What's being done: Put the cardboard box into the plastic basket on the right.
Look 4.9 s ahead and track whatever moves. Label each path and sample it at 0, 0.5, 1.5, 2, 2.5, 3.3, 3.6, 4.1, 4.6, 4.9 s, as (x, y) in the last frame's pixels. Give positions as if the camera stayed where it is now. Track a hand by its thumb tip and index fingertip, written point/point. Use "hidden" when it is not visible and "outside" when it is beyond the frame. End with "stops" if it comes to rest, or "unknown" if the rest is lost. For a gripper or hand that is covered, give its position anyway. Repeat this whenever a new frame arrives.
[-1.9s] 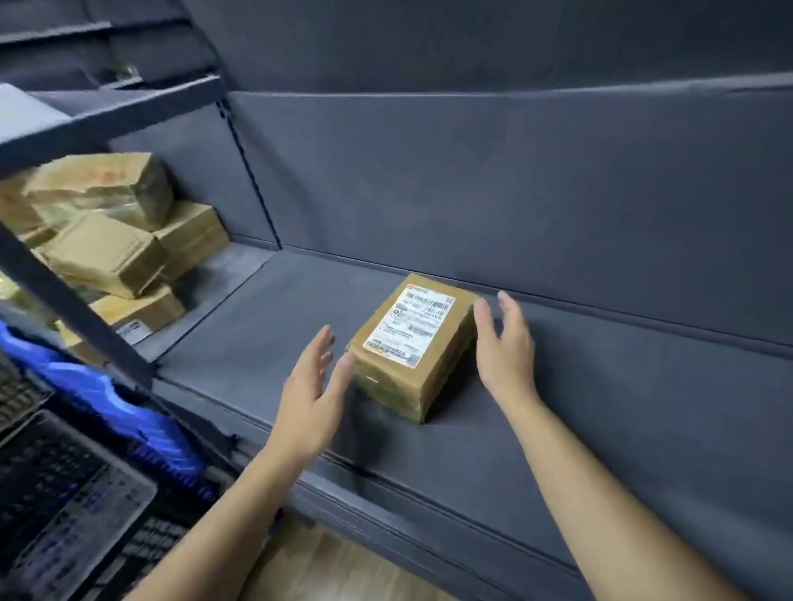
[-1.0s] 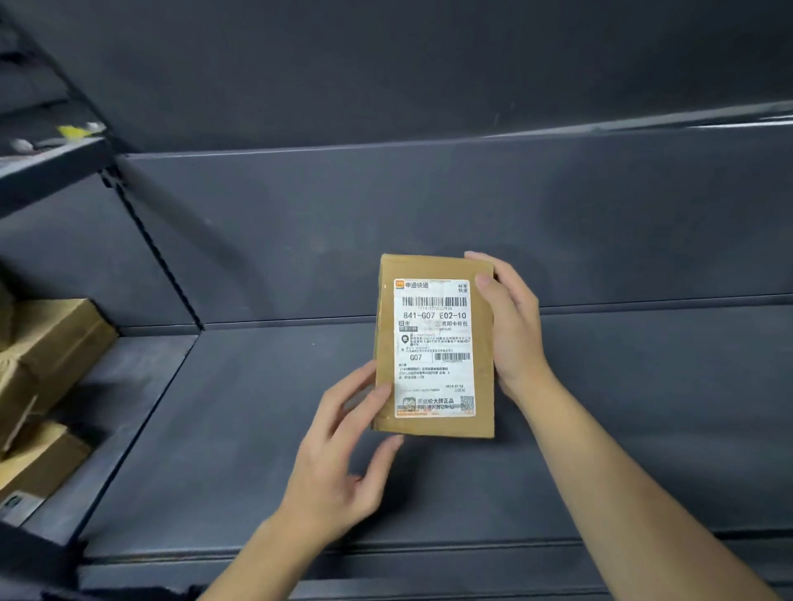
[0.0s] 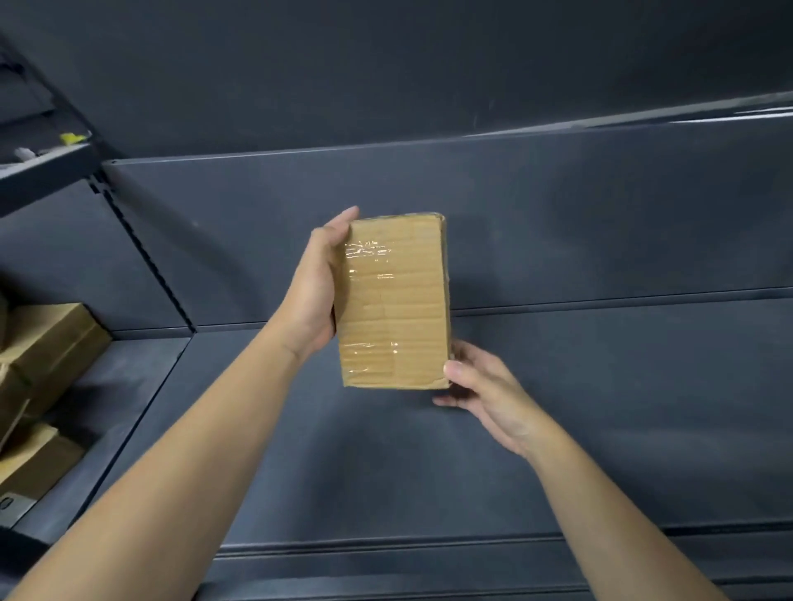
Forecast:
small flat cardboard box with white label: (394, 301) (412, 303) (420, 350) (417, 337) (377, 336) hidden hidden hidden hidden hidden
left hand: (343, 221)/(370, 215) (343, 223)/(373, 250) (381, 358)/(378, 353) (373, 307)/(370, 323) (315, 299)/(319, 280) unknown
right hand: (440, 372)/(427, 355) (444, 366)/(455, 320) (484, 309)/(501, 287) (459, 315)/(449, 298) (419, 354)/(416, 313) unknown

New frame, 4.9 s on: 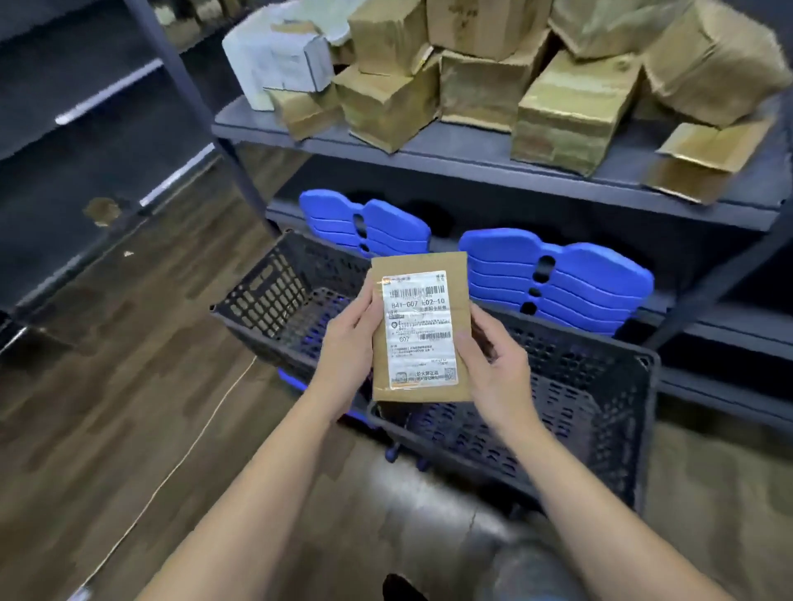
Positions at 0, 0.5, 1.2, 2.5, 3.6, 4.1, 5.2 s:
small flat cardboard box with white label: (421, 327) (463, 311) (447, 382) (444, 408) (430, 360) stops
yellowish tape-wrapped cardboard box: (574, 109) (574, 109) (574, 109) (574, 109) (574, 109) (574, 109) (604, 106)
left hand: (383, 296)/(383, 274) (432, 299)/(440, 270) (429, 375)/(439, 335) (429, 409)/(439, 370) (462, 250)/(469, 225) (544, 98)/(533, 71) (550, 63)/(543, 47)
right hand: (450, 328)/(455, 299) (485, 322)/(502, 294) (463, 395)/(483, 370) (447, 410)/(470, 381) (507, 277)/(537, 251) (590, 144)/(632, 122) (681, 109)/(710, 93)

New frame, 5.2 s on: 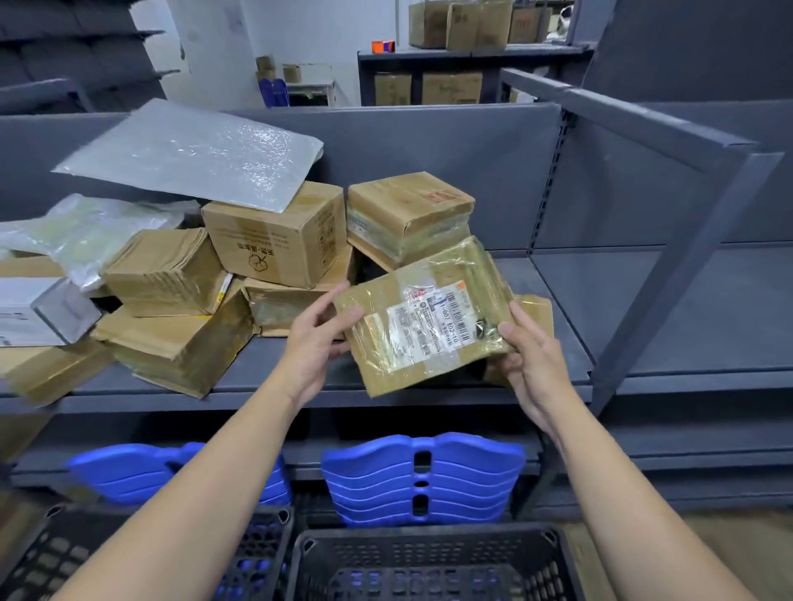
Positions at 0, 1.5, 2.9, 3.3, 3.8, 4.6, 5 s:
yellowish tape-wrapped cardboard box: (425, 317) (350, 450) (342, 370) (329, 482) (316, 352) (356, 406) (337, 412)
left hand: (365, 312)/(353, 284) outside/(291, 478) (98, 569)/(149, 454) (181, 495)/(252, 384) (247, 353)/(279, 374) (242, 379)/(291, 423) (242, 329)/(278, 324)
right hand: (494, 332)/(506, 307) (398, 386)/(408, 333) (370, 447)/(298, 454) (378, 511)/(314, 548) (447, 478)/(430, 464) (378, 454)/(415, 353) (356, 508)/(392, 442)

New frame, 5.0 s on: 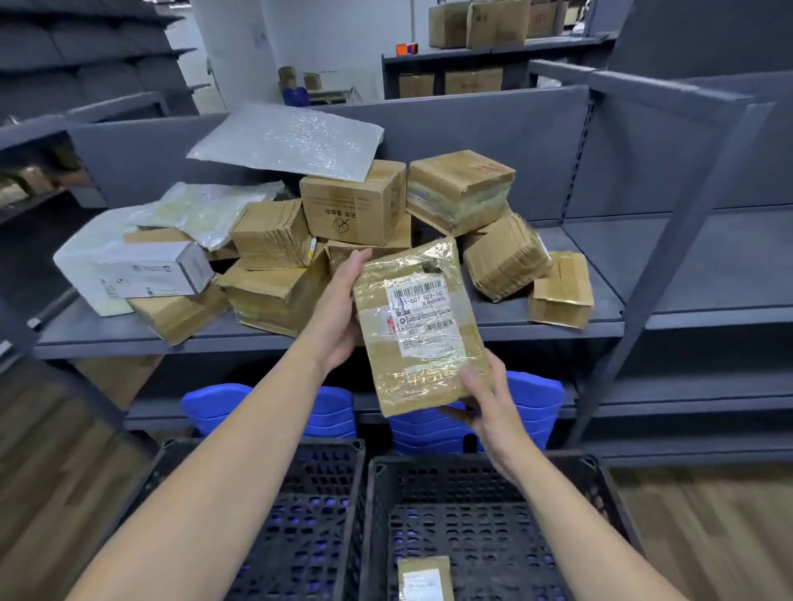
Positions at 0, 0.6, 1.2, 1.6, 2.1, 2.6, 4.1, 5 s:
small flat cardboard box with white label: (425, 581) (425, 581) (425, 581) (425, 581) (425, 581) (425, 581) outside (434, 598)
yellowish tape-wrapped cardboard box: (421, 327) (448, 311) (438, 330) (431, 328) (465, 382) (533, 524) (539, 491) (539, 491)
left hand: (362, 253)/(379, 256) (401, 365)/(380, 350) (378, 375)/(369, 323) (373, 296)/(359, 283) (434, 397)/(414, 341) outside/(479, 488) outside/(444, 556) (450, 541)/(445, 534)
right hand: (456, 368)/(466, 348) (508, 259)/(504, 258) (505, 288)/(490, 302) (472, 357)/(465, 327) (498, 444)/(510, 383) (538, 592)/(556, 502) (496, 586)/(508, 562) (493, 539)/(496, 522)

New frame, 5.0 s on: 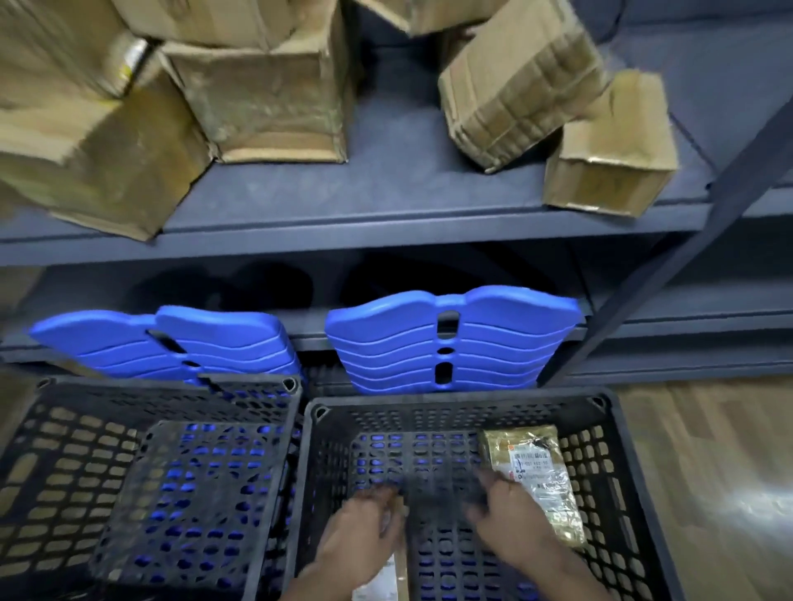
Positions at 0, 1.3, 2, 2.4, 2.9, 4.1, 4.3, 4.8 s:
taped cardboard box with red stamp: (428, 12) (428, 12) (428, 12) outside outside (404, 9) (397, 17) outside
small creased cardboard box: (520, 82) (510, 74) (471, 111) stops
left hand: (405, 505)/(403, 488) (483, 139)/(460, 104) (454, 114)/(421, 83) outside outside outside outside outside
right hand: (462, 501)/(469, 472) (536, 98)/(578, 22) (545, 148)/(585, 106) (547, 148)/(580, 108) (556, 101)/(611, 63) outside outside outside

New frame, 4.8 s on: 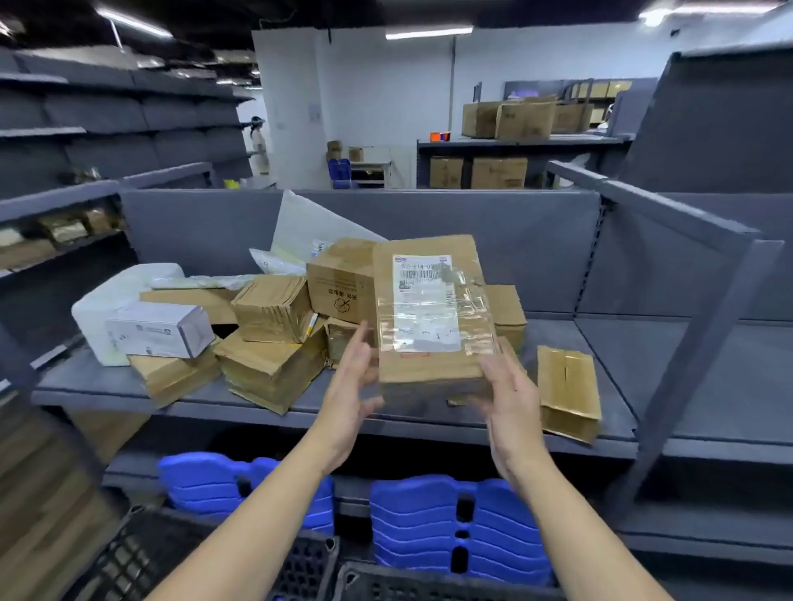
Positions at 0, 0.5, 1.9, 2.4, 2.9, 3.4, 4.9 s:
taped cardboard box with red stamp: (432, 310) hidden (474, 312) (458, 337) (457, 343) hidden (414, 397)
left hand: (372, 339)/(373, 317) (356, 357)/(350, 335) (332, 286)/(367, 345) (398, 290)/(398, 270) (407, 292)/(417, 298) unknown

